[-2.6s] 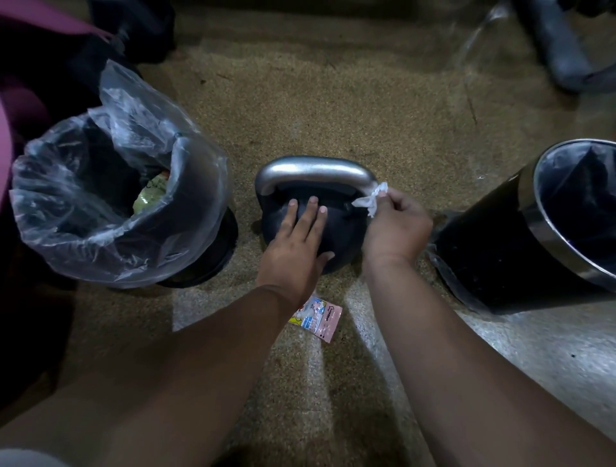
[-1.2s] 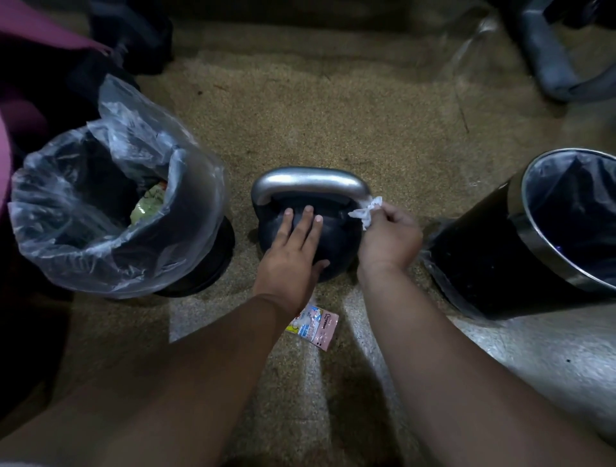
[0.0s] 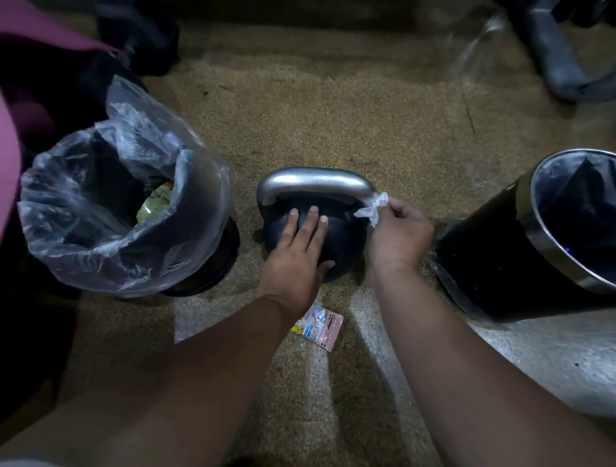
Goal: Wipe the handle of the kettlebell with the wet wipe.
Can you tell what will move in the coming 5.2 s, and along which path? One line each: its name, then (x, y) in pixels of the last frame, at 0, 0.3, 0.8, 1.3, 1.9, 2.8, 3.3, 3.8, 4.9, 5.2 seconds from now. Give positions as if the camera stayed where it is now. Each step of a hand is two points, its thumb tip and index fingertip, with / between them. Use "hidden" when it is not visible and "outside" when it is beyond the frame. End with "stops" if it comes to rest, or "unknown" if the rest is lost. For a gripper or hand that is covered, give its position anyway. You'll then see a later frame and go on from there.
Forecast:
white wet wipe: (373, 209) (373, 209) (323, 229) (288, 216) (281, 205) (281, 205) (279, 204) (283, 204) (286, 203) (289, 202)
left hand: (329, 259)/(318, 217) (330, 258)/(319, 217) (318, 245)/(306, 218) (293, 221)/(297, 217) (282, 200)/(291, 197) (282, 203)/(295, 199) (283, 201)/(295, 195) (287, 201)/(299, 197) stops
right hand: (382, 204)/(377, 200) (380, 204)/(375, 201) (329, 225)/(328, 222) (320, 249)/(320, 230) (309, 265)/(316, 228) (315, 267)/(318, 232) (315, 267)/(317, 231) (314, 267)/(318, 232) (319, 268)/(317, 232) (322, 267)/(318, 231)

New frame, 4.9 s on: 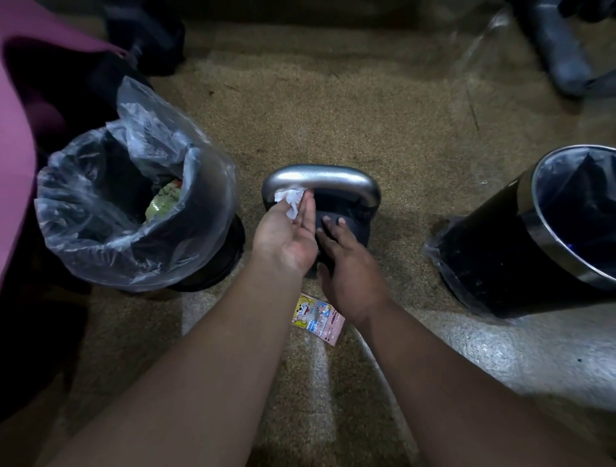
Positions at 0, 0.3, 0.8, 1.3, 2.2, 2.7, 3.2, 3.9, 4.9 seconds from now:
white wet wipe: (291, 199) (293, 199) (292, 199) (290, 199) (293, 200) (292, 200) (297, 200) (302, 199) (304, 200)

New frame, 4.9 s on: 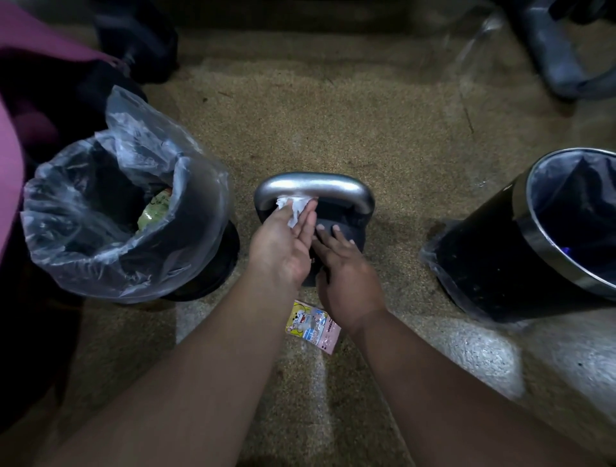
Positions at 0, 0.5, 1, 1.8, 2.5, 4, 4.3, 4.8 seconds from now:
white wet wipe: (295, 207) (300, 207) (295, 207) (323, 232) (313, 200) (322, 199) (326, 195) (324, 195)
left hand: (294, 206)/(301, 201) (299, 209)/(303, 206) (295, 206)/(301, 203) (322, 237)/(329, 237) (317, 251)/(307, 225) (308, 248)/(300, 222) stops
right hand: (324, 272)/(314, 237) (323, 271)/(314, 236) (323, 272)/(314, 236) (322, 234)/(319, 226) (324, 201)/(318, 194) (330, 201)/(329, 193) stops

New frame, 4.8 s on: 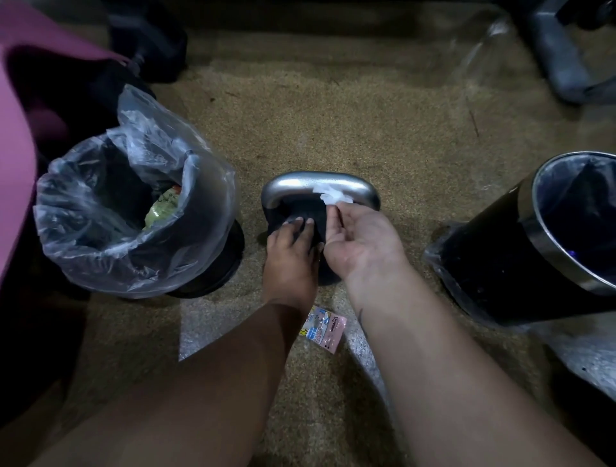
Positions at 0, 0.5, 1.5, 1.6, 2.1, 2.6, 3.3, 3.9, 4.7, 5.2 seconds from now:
white wet wipe: (332, 195) (338, 200) (337, 201) (337, 201) (339, 203) (338, 202) (342, 201) stops

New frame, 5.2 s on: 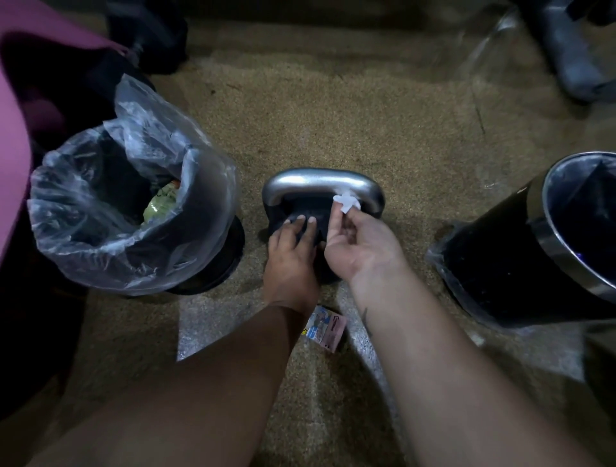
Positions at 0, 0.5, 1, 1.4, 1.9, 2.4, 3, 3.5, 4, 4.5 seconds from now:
white wet wipe: (346, 201) (346, 201) (345, 200) (349, 201) (348, 200) (348, 200) (348, 200) (353, 200) (357, 203) (359, 205)
right hand: (341, 198)/(341, 193) (341, 198)/(343, 194) (346, 198)/(347, 194) (345, 197)/(345, 193) (344, 198)/(344, 191) (348, 197)/(346, 192) (349, 197)/(347, 193) (351, 198)/(347, 191) (352, 198)/(347, 194) (355, 203)/(349, 199)

